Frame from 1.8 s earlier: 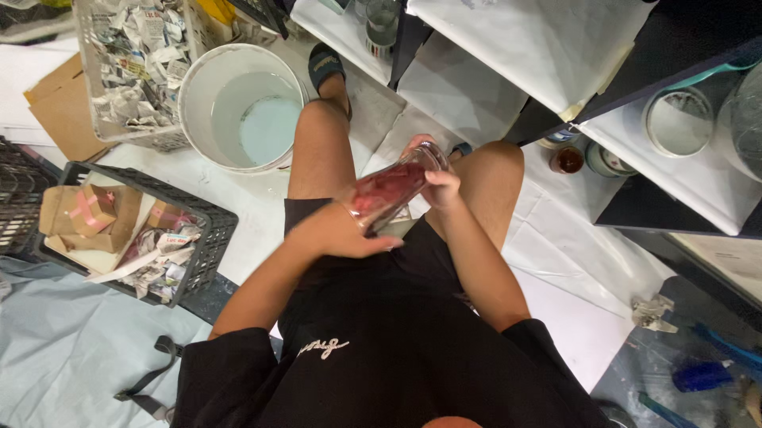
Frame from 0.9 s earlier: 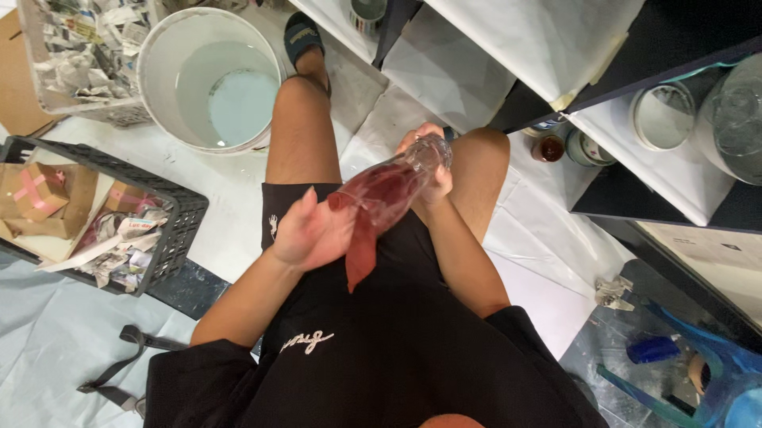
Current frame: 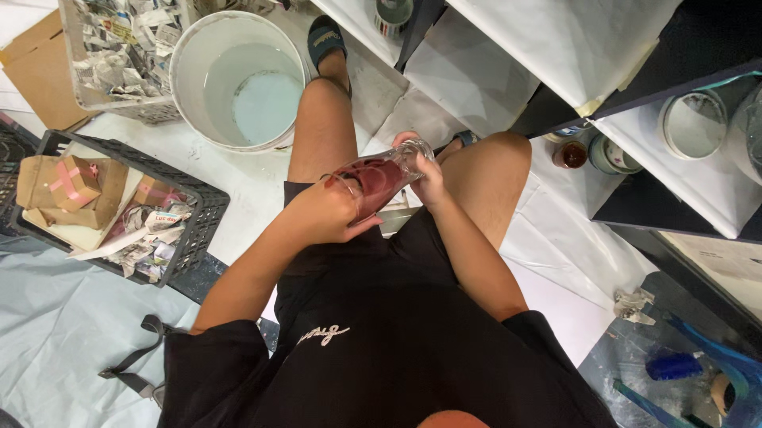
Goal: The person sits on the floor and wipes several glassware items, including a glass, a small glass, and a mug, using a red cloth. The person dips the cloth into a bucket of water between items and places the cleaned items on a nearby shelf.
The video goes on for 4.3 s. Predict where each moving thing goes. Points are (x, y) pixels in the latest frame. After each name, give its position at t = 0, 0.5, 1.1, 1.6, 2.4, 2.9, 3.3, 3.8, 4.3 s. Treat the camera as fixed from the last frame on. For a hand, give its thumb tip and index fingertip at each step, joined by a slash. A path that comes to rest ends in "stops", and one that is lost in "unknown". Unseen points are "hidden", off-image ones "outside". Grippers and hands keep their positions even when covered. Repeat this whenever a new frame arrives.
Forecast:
tall curved clear glass: (375, 181) (346, 202) (352, 185) (371, 175) (362, 197) (361, 201) (356, 202) (375, 190) (442, 137)
red cloth: (369, 184) (332, 212) (325, 175) (325, 174) (350, 200) (367, 196) (367, 194) (353, 194) (320, 142)
left hand: (379, 224)/(359, 203) (355, 242)/(327, 225) (316, 211)/(317, 189) (287, 212)/(282, 200) (349, 219)/(363, 192) (368, 213)/(387, 197) (361, 210)/(388, 193) (336, 226)/(349, 219) (298, 142)/(305, 116)
right hand: (420, 157)/(400, 145) (357, 221)/(353, 179) (351, 215)/(357, 172) (362, 204)/(370, 149) (380, 195)/(379, 167) (386, 204)/(373, 175) (382, 198)/(375, 169) (388, 197)/(392, 160) (421, 189)/(402, 149)

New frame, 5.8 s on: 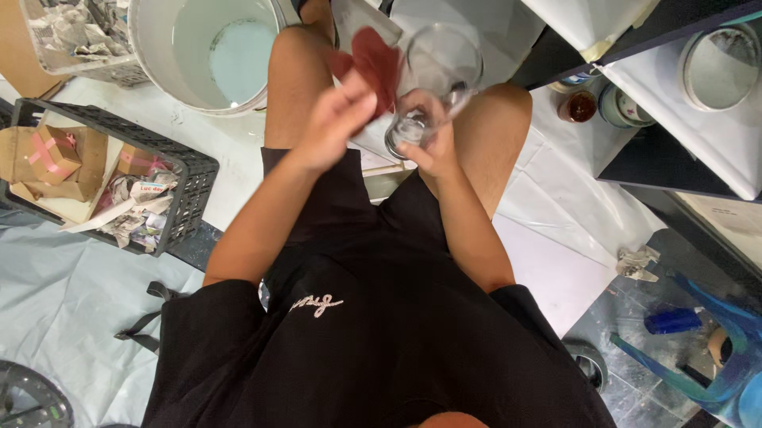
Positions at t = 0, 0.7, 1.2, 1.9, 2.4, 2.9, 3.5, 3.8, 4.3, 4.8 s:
tall curved clear glass: (431, 89) (367, 99) (337, 144) (171, 59) (190, 83) (167, 102) (192, 206) (204, 175) (275, 165) (351, 167)
red cloth: (369, 69) (374, 106) (302, 83) (144, 82) (174, 71) (143, 134) (253, 223) (286, 180) (307, 182) (329, 170)
left hand: (369, 100)/(385, 105) (388, 159)/(370, 92) (346, 155)/(291, 76) (149, 106)/(136, 86) (165, 95)/(155, 70) (184, 153)/(129, 107) (234, 250)/(229, 202) (253, 214)/(241, 156) (309, 194)/(289, 155) (334, 219)/(304, 156)
right hand: (399, 147)/(406, 103) (406, 139)/(398, 83) (413, 114)/(400, 94) (358, 134)/(353, 112) (329, 130)/(322, 111) (332, 97)/(329, 83) (305, 210)/(291, 164) (369, 162)/(339, 152) (327, 224)/(320, 183) (335, 195)/(342, 143)

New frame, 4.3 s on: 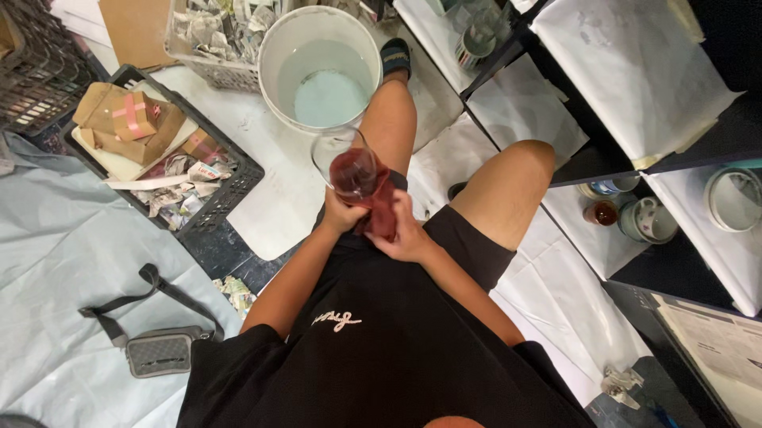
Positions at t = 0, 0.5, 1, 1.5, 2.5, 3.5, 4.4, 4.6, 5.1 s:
tall curved clear glass: (348, 169) (413, 193) (408, 214) (398, 206) (367, 199) (386, 191) (364, 189) (368, 195) (378, 183)
red cloth: (369, 193) (394, 189) (403, 222) (396, 220) (429, 222) (370, 228) (369, 169) (358, 170) (357, 164)
left hand: (367, 203)/(361, 165) (389, 230)/(387, 169) (405, 260)/(411, 177) (398, 241)/(386, 171) (382, 228)/(374, 161) (390, 220)/(377, 158) (382, 227)/(357, 161) (379, 223)/(356, 163) (392, 206)/(370, 151)
right hand: (371, 234)/(382, 197) (382, 213)/(407, 172) (390, 224)/(398, 178) (389, 226)/(399, 182) (456, 197)/(467, 175) (366, 195)/(378, 163) (383, 189)/(417, 145) (343, 205)/(380, 140) (359, 188)/(371, 152)

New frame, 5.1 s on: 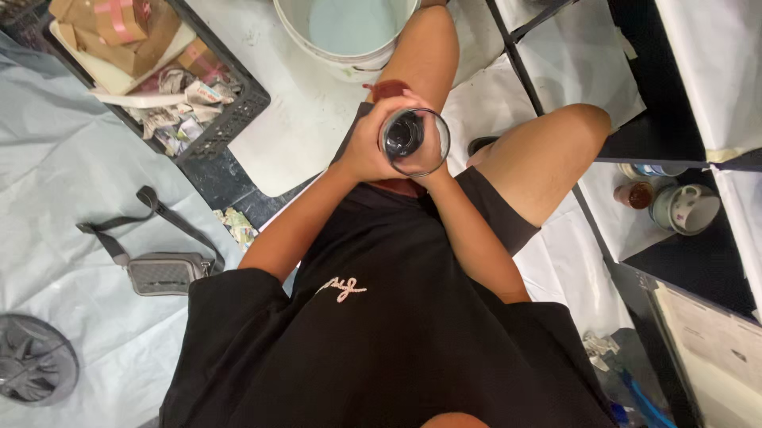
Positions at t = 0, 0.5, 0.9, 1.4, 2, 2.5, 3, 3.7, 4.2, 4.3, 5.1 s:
tall curved clear glass: (412, 139) (451, 165) (460, 187) (362, 147) (498, 235) (589, 312) (663, 292) (647, 266) (668, 265) stops
red cloth: (391, 113) (519, 186) (481, 187) (511, 214) (512, 246) (542, 307) (608, 278) (589, 260) (586, 295) (597, 308) (511, 242)
left hand: (426, 168)/(412, 102) (438, 190)/(451, 127) (451, 209)/(478, 158) (378, 193)/(380, 112) (466, 250)/(508, 189) (521, 298)/(584, 278) (501, 280)/(529, 283) (501, 278)/(527, 280) (507, 270)/(525, 269) (515, 269)/(536, 264) (485, 244)/(503, 227)
right hand: (389, 141)/(408, 101) (533, 191)/(560, 180) (459, 224)/(486, 198) (560, 213)/(561, 190) (478, 281)/(547, 206) (536, 313)/(588, 288) (648, 265)/(657, 285) (634, 251)/(662, 267) (623, 292)/(656, 302) (629, 304)/(660, 305) (495, 220)/(513, 221)

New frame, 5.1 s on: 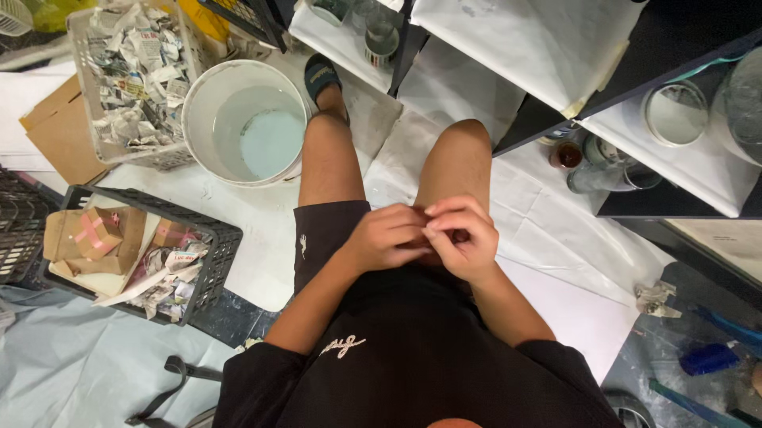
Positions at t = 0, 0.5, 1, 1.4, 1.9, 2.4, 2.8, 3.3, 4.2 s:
red cloth: (443, 235) (402, 242) (427, 205) (426, 188) (413, 195) (388, 199) (353, 207) (342, 199) (378, 293)
slim straight clear glass: (381, 33) (381, 33) (381, 33) (381, 33) (361, 36) (261, 130) (240, 182) (236, 163) (277, 314)
left hand: (428, 248)/(428, 228) (374, 224)/(381, 216) (384, 144)/(387, 139) (392, 69)/(370, 27) (382, 66)/(360, 26) (272, 116)/(262, 99) (280, 189)/(256, 177) (259, 174)/(249, 151) (311, 324)/(313, 282)
right hand: (422, 227)/(433, 219) (413, 232)/(394, 227) (385, 205)/(374, 189) (379, 195)/(367, 183) (376, 205)/(364, 193) (350, 216)/(340, 199) (326, 233)/(312, 219) (315, 224)/(301, 209) (380, 318)/(354, 306)

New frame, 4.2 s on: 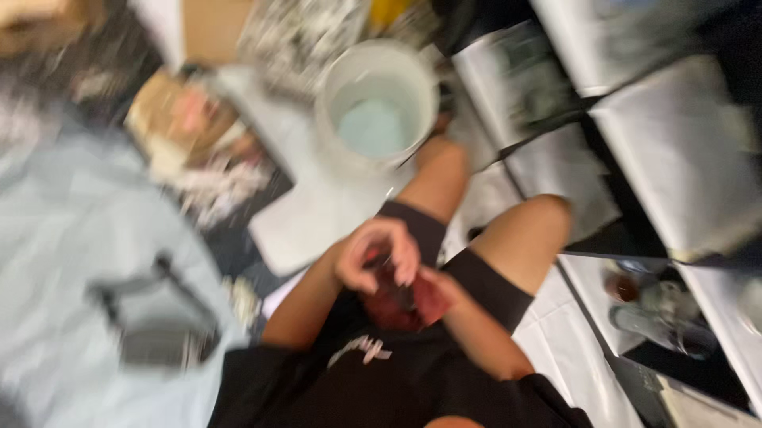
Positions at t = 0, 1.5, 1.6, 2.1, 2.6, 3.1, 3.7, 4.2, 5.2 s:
red cloth: (405, 303) (422, 283) (417, 277) (477, 247) (432, 255) (443, 248) (440, 239) (407, 233) (402, 217)
slim straight clear glass: (387, 271) (431, 254) (412, 236) (376, 215) (420, 243) (432, 231) (400, 228) (382, 224) (374, 192)
left hand: (369, 294)/(393, 261) (420, 297)/(452, 250) (415, 273)/(433, 235) (374, 227)/(396, 193) (412, 246)/(431, 219) (399, 237)/(400, 201) (349, 192)/(367, 202) (345, 175)/(362, 197) (384, 170)/(387, 182)
right hand: (392, 325)/(376, 300) (416, 285)/(401, 249) (412, 285)/(405, 248) (563, 237)/(516, 238) (412, 288)/(410, 248) (438, 257)/(441, 234) (422, 261)/(409, 239) (384, 255)/(376, 234) (363, 256)/(378, 215)

